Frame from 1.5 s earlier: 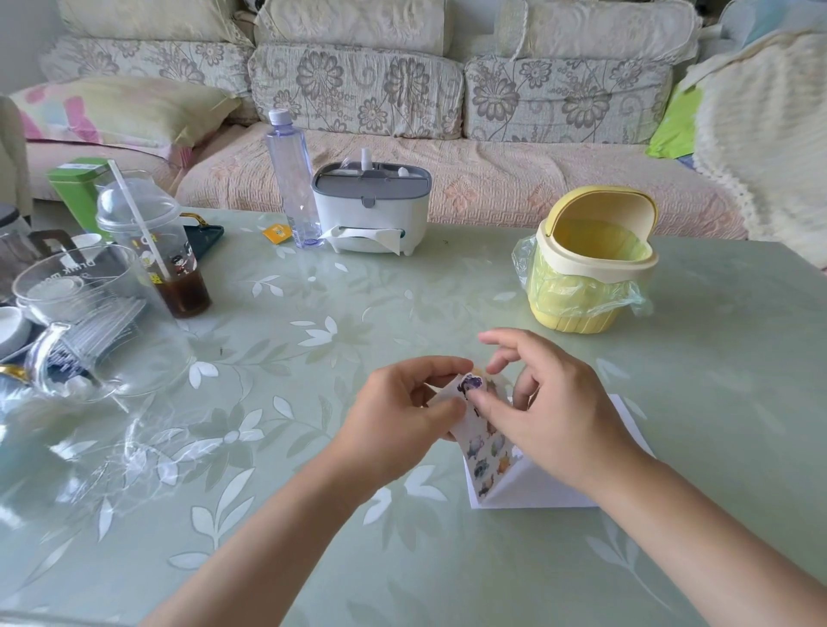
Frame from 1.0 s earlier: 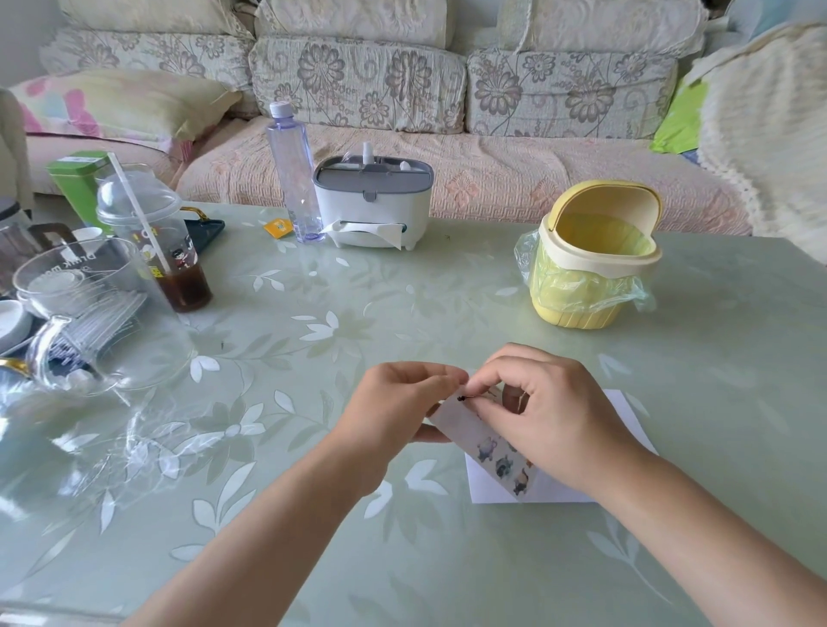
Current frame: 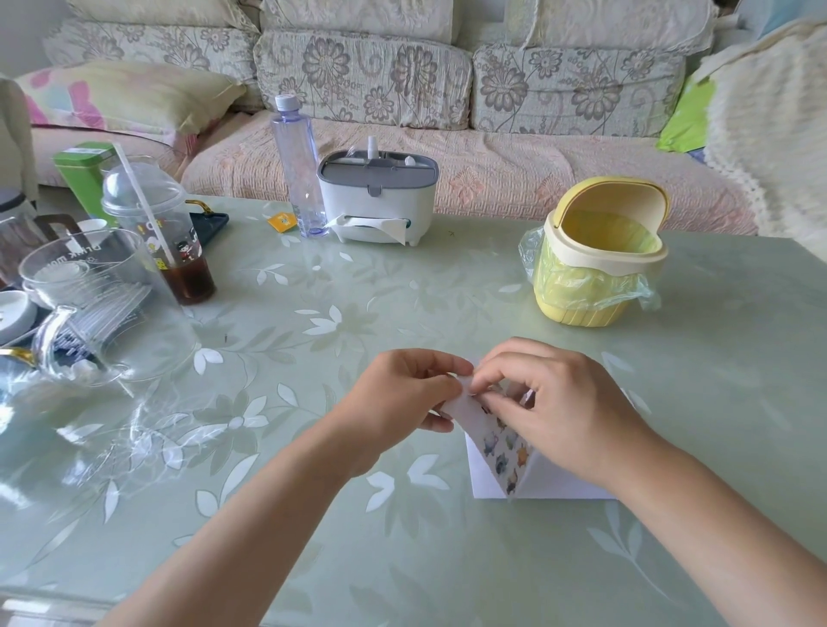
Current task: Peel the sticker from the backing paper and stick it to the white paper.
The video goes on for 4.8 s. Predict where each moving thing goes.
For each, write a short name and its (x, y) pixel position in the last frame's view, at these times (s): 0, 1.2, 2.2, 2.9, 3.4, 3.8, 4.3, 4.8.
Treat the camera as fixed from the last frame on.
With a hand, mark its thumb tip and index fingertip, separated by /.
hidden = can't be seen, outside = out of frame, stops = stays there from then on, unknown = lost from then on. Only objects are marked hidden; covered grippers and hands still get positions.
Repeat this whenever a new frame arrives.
sticker sheet: (494, 440) (477, 428) (486, 429) (467, 448) (422, 464) (431, 487) stops
dark purple cartoon sticker: hidden (485, 362) (489, 376) (457, 368) (436, 363) (435, 382) (479, 397) (531, 383)
left hand: (453, 387)/(472, 377) (467, 372)/(487, 355) (454, 367)/(478, 367) (468, 401)/(471, 382) (408, 420)/(407, 383) (421, 372)/(431, 392) (466, 385)/(472, 402) (486, 360)/(498, 375)
right hand: (484, 397)/(477, 397) (484, 372)/(477, 353) (492, 372)/(486, 353) (461, 388)/(449, 390) (446, 358)/(426, 361) (455, 368)/(430, 338) (482, 389)/(485, 395) (539, 375)/(540, 393)

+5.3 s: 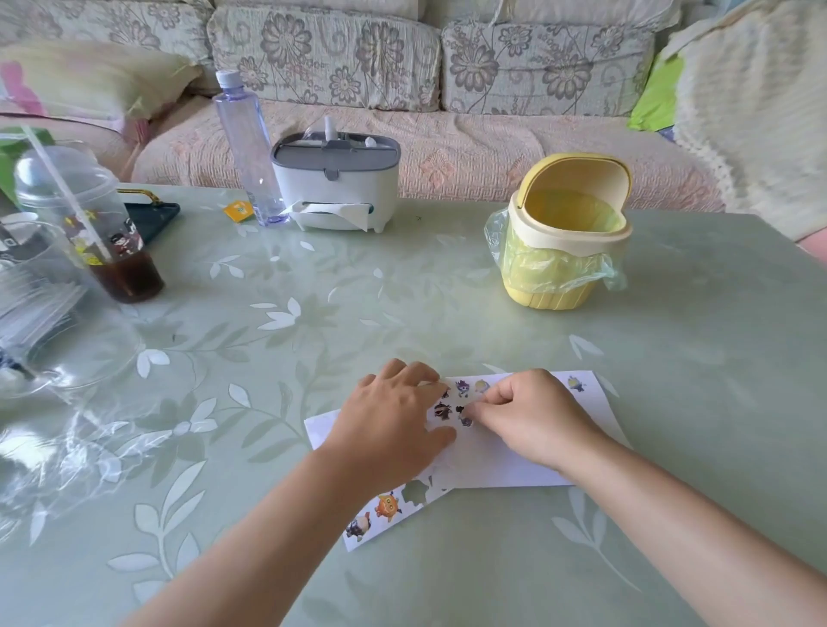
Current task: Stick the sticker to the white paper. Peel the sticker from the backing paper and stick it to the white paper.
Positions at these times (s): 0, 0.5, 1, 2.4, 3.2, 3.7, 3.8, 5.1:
sticker sheet: (385, 498) (385, 498) (385, 498) (385, 498) (385, 498) (385, 498) (385, 498) (368, 485)
left hand: (457, 418)/(455, 376) (457, 419)/(454, 375) (446, 431)/(464, 418) (469, 424)/(459, 411) (473, 433)/(459, 416) (501, 467)/(489, 392) (496, 468)/(491, 399) (368, 471)/(379, 409)
right hand: (472, 406)/(508, 419) (470, 399)/(477, 414) (481, 417)/(483, 429) (492, 441)/(471, 406) (496, 450)/(478, 380) (502, 448)/(480, 377) (501, 448)/(479, 377) (451, 452)/(455, 436)

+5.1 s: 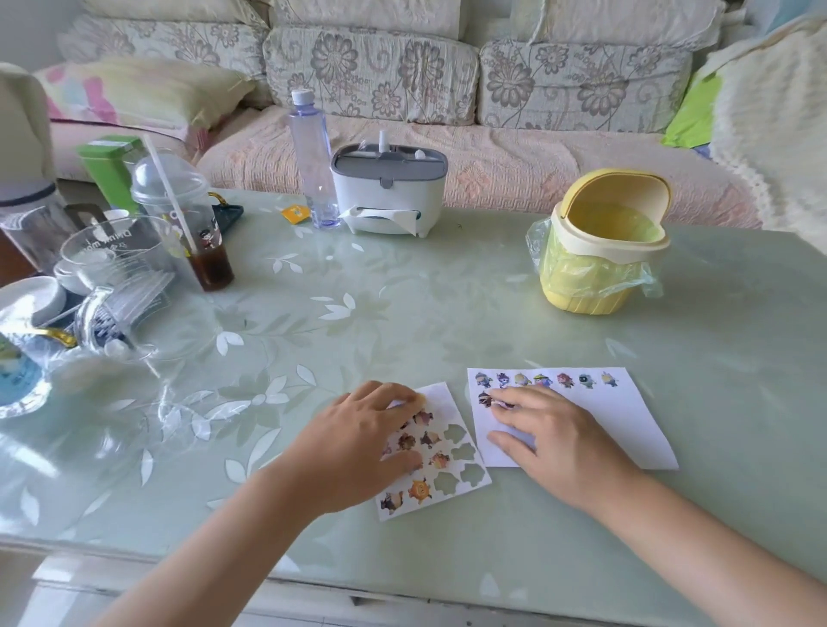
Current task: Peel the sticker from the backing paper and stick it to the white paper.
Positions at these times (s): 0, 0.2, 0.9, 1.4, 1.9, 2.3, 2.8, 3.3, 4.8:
sticker sheet: (429, 452) (430, 452) (424, 429) (447, 386) (445, 387) (445, 382) (442, 362) (447, 360) (447, 369)
orange cartoon sticker: hidden hidden (417, 378) (427, 351) hidden hidden hidden hidden hidden
left hand: (425, 444)/(433, 392) (426, 444)/(434, 392) (418, 435)/(402, 375) (402, 364)/(414, 365) (423, 338)/(435, 345) (432, 335)/(443, 339) (433, 327)/(444, 343) (431, 330)/(443, 337) (422, 323)/(436, 338)
right hand: (496, 435)/(498, 423) (494, 427)/(489, 413) (452, 392)/(452, 352) (459, 358)/(458, 319) (441, 328)/(436, 329) (441, 333)/(437, 334) (449, 325)/(438, 326) (449, 318)/(443, 326) (443, 320)/(442, 328)

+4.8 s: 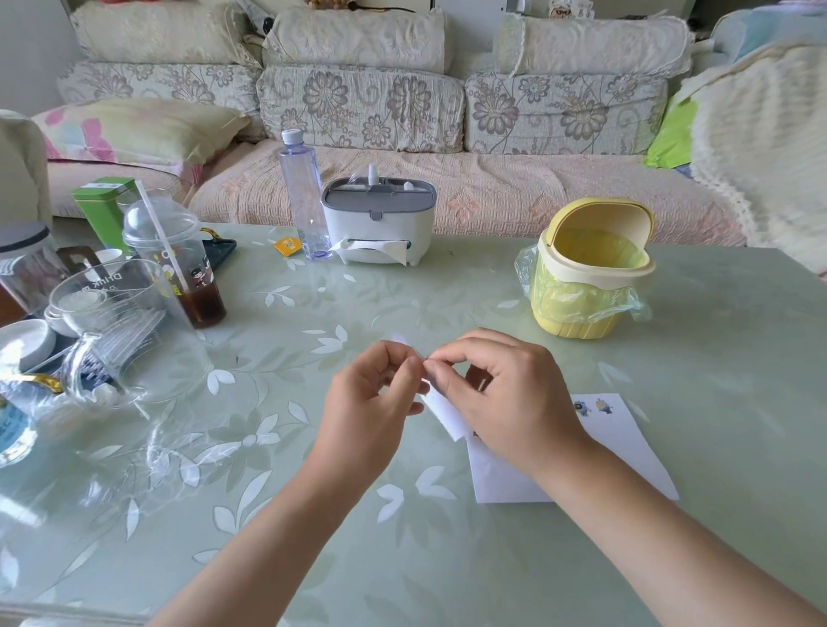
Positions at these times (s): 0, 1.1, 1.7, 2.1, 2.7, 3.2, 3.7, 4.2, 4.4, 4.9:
sticker sheet: (439, 403) (462, 339) (455, 344) (452, 326) (447, 341) (424, 320) (417, 309) (425, 323) (424, 323) (420, 331)
left hand: (411, 360)/(425, 376) (466, 352)/(486, 372) (463, 355)/(480, 373) (462, 352)/(473, 365) (462, 352)/(479, 365) (466, 356)/(481, 363) (464, 349)/(479, 360) (475, 366)/(490, 381) (480, 361)/(493, 370) (480, 365)/(481, 385)
right hand: (431, 358)/(432, 366) (499, 343)/(494, 351) (492, 353)/(483, 359) (486, 352)/(472, 339) (499, 353)/(482, 337) (490, 356)/(470, 358) (480, 358)/(470, 360) (490, 373)/(481, 382) (493, 364)/(482, 372) (490, 349)/(484, 362)

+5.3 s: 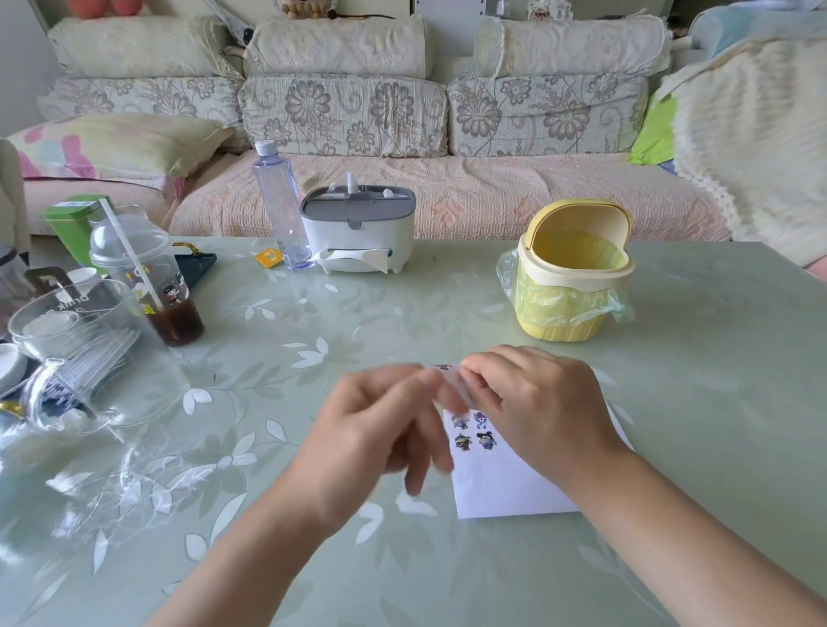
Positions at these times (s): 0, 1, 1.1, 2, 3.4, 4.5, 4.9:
sticker sheet: (450, 383) (433, 420) (431, 423) (438, 409) (359, 446) stops
orange cartoon sticker: hidden hidden hidden hidden (484, 354) (498, 374) (502, 368)
small white sticker backing piece: hidden hidden hidden hidden (484, 354) (498, 373) (503, 366)
left hand: (439, 381)/(458, 417) (445, 401)/(431, 436) (440, 406)/(432, 435) (451, 406)/(460, 364) (441, 388)/(431, 357) (479, 381)/(487, 398) (471, 368)/(487, 387)
right hand: (480, 352)/(487, 381) (470, 363)/(470, 376) (467, 367)/(467, 379) (468, 385)/(461, 389) (491, 359)/(474, 362) (504, 370)/(489, 346) (506, 369)/(503, 344)

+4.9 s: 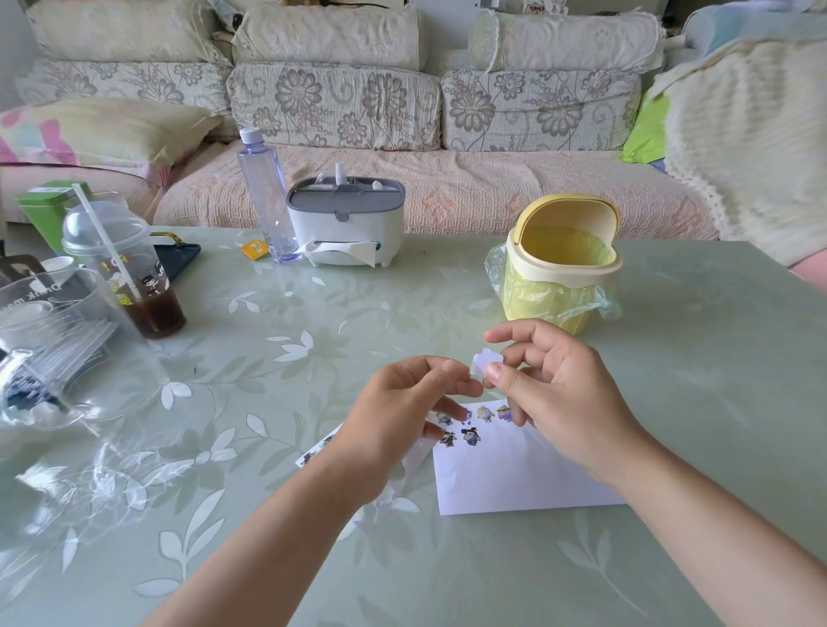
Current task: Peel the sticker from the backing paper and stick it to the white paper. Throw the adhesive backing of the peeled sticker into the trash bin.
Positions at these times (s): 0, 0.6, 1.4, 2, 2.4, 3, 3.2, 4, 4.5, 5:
orange cartoon sticker: (486, 363) (472, 372) (467, 377) (468, 371) (459, 374) (488, 341) (484, 340) (490, 378) (498, 407) (500, 415)
small white sticker backing piece: (487, 362) (473, 370) (473, 369) (473, 369) (499, 353) (557, 240) hidden hidden hidden hidden
left hand: (455, 364)/(470, 383) (461, 373)/(472, 400) (459, 374)/(475, 393) (456, 370)/(468, 389) (441, 375)/(452, 394) (473, 343)/(483, 360) (467, 344)/(479, 361) (457, 371)/(469, 380) (499, 403)/(488, 424) (503, 408)/(495, 427)
right hand: (490, 365)/(487, 339) (477, 373)/(484, 366) (473, 382)/(467, 390) (483, 359)/(477, 372) (521, 349)/(512, 366) (573, 238)/(565, 236) (570, 242)/(553, 236) (491, 373)/(493, 388) (504, 398)/(500, 413) (511, 391)/(512, 404)

